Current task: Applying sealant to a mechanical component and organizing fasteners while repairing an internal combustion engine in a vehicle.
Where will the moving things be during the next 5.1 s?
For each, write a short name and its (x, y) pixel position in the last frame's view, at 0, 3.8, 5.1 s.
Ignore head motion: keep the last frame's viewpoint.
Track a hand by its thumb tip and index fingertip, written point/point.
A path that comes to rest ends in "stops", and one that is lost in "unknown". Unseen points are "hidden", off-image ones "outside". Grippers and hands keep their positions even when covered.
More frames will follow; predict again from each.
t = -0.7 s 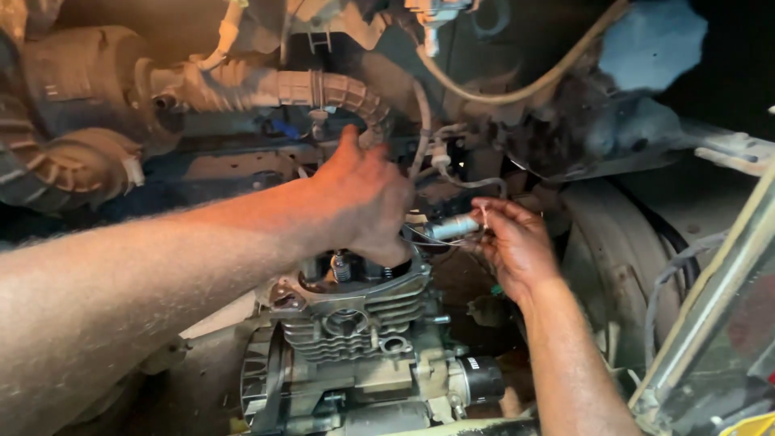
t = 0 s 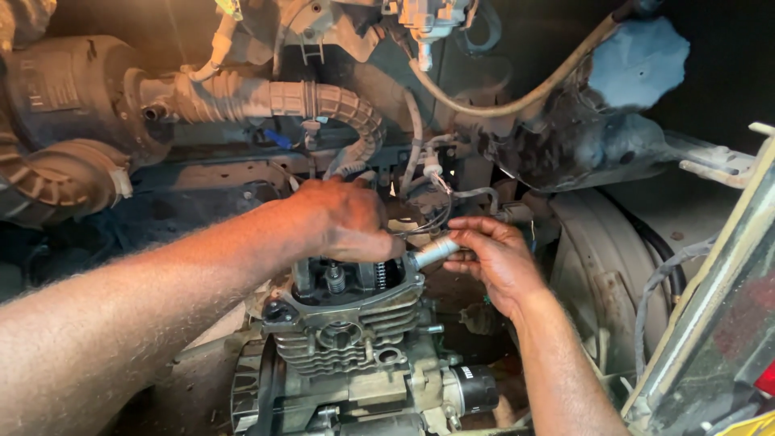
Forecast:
silver metal sleeve tube: (434, 252) (415, 261) (415, 261)
left hand: (384, 236)/(359, 231) (373, 240)/(364, 210) (384, 244)/(362, 220)
right hand: (459, 231)/(451, 227) outside (465, 250)/(487, 186)

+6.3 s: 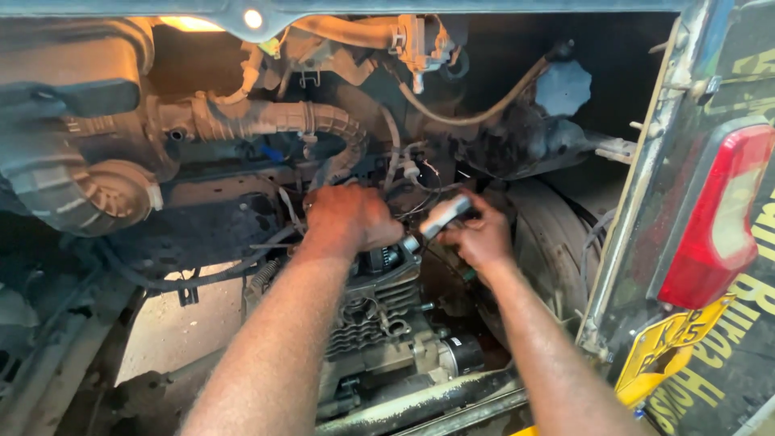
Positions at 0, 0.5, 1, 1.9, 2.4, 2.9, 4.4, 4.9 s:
small steel-headed hammer: (446, 217) (450, 214) (457, 214) outside outside outside outside hidden
left hand: (387, 231)/(365, 218) (386, 229)/(366, 214) (383, 225)/(367, 210) (387, 237)/(373, 207) (383, 229)/(368, 195) (389, 310)/(423, 248) outside outside
right hand: (441, 238)/(454, 190) (444, 240)/(454, 191) (445, 241)/(452, 194) outside unknown

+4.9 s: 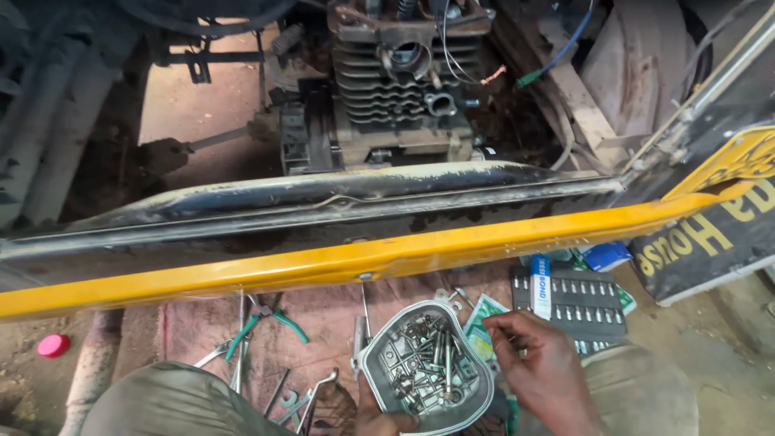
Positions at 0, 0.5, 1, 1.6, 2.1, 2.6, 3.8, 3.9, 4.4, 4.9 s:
metal valve cover holding bolts: (426, 367) (426, 360) (433, 353) (427, 341) (425, 341) stops
left hand: (408, 400)/(378, 343) (425, 412)/(379, 335) (424, 411)/(381, 342) (424, 396)/(380, 332) (417, 398)/(384, 346) (412, 388)/(381, 346) (422, 392)/(385, 336) (422, 390)/(385, 336) (420, 395)/(373, 331) (415, 389)/(376, 341)
right hand: (489, 341)/(482, 328) (458, 375)/(446, 353) (433, 419)/(410, 405) (437, 388)/(409, 360) (432, 391)/(404, 372) (434, 411)/(406, 389) (505, 343)/(488, 334) (492, 345)/(475, 338) (447, 351)/(435, 328) (480, 366)/(471, 358)

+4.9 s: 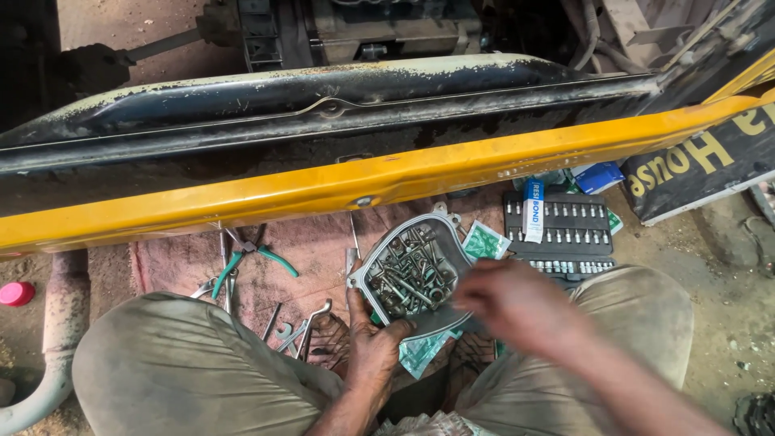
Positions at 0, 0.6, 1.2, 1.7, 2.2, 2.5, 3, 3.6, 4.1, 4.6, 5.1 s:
left hand: (408, 325)/(363, 279) (410, 326)/(365, 279) (410, 328)/(373, 277) (410, 323)/(365, 275) (416, 322)/(378, 276) (415, 323)/(370, 276) (415, 324)/(369, 279) (413, 326)/(381, 281) (408, 329)/(360, 289) (409, 329)/(373, 277) (413, 329)/(370, 277)
right hand: (479, 299)/(468, 292) (540, 263)/(538, 248) (404, 291)/(403, 267) (432, 273)/(425, 259) (444, 263)/(437, 255) (458, 251)/(450, 241) (437, 285)/(425, 266) (435, 304)/(421, 289) (425, 309)/(401, 299) (420, 305)/(400, 301) (443, 302)/(425, 272)

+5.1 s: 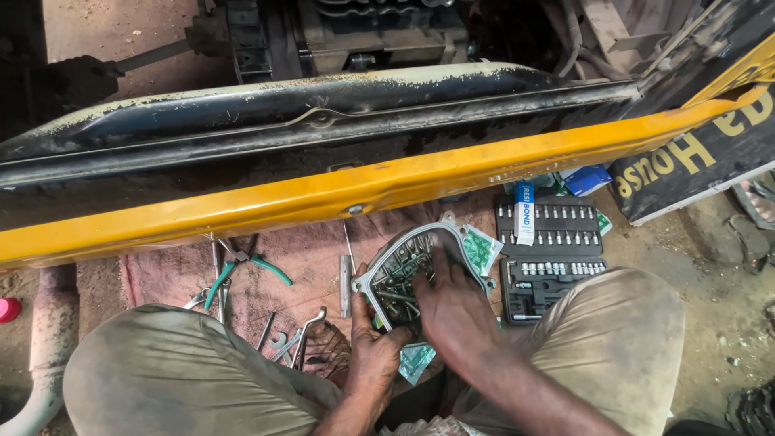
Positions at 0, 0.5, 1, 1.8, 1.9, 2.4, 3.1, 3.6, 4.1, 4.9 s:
metal valve cover holding bolts: (415, 277) (421, 276) (423, 281) (425, 286) (426, 287) (438, 290) (436, 290) (435, 287) (397, 275) (385, 270)
dark grey-blue rag: hidden hidden hidden hidden hidden hidden hidden hidden (472, 305) (489, 262)
left hand: (412, 332)/(368, 281) (411, 330)/(380, 280) (412, 333)/(376, 275) (417, 334)/(372, 287) (417, 332)/(371, 285) (419, 335)/(376, 280) (420, 336)/(377, 281) (421, 336)/(378, 278) (396, 318)/(346, 272) (364, 289)/(328, 277)
right hand: (442, 304)/(423, 275) (418, 319)/(413, 307) (404, 313)/(422, 296) (423, 282)/(423, 266) (437, 265)/(425, 250) (438, 286)/(417, 280) (438, 304)/(441, 309) (443, 301)/(420, 309) (498, 250)/(487, 242) (517, 281)/(515, 269)

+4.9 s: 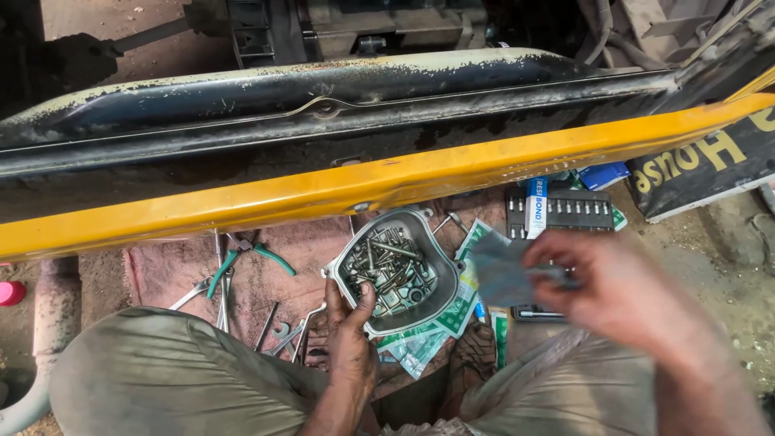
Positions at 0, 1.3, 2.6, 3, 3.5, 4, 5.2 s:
metal valve cover holding bolts: (391, 270) (413, 286) (386, 275) (387, 275) (395, 272) stops
dark grey-blue rag: (503, 270) (412, 309) (428, 317) (509, 291) (475, 306) (480, 312) (480, 312)
left hand: (370, 291)/(333, 275) (397, 307)/(361, 261) (365, 290)/(340, 261) (362, 288)/(343, 261) (368, 288)/(344, 259) (372, 290)/(342, 261) (364, 288)/(346, 262)
right hand: (530, 290)/(529, 276) (429, 339)/(419, 325) (455, 323)/(441, 320) (521, 273)/(517, 276) (503, 313)/(491, 315) (421, 317)/(399, 275) (403, 336)/(392, 315)

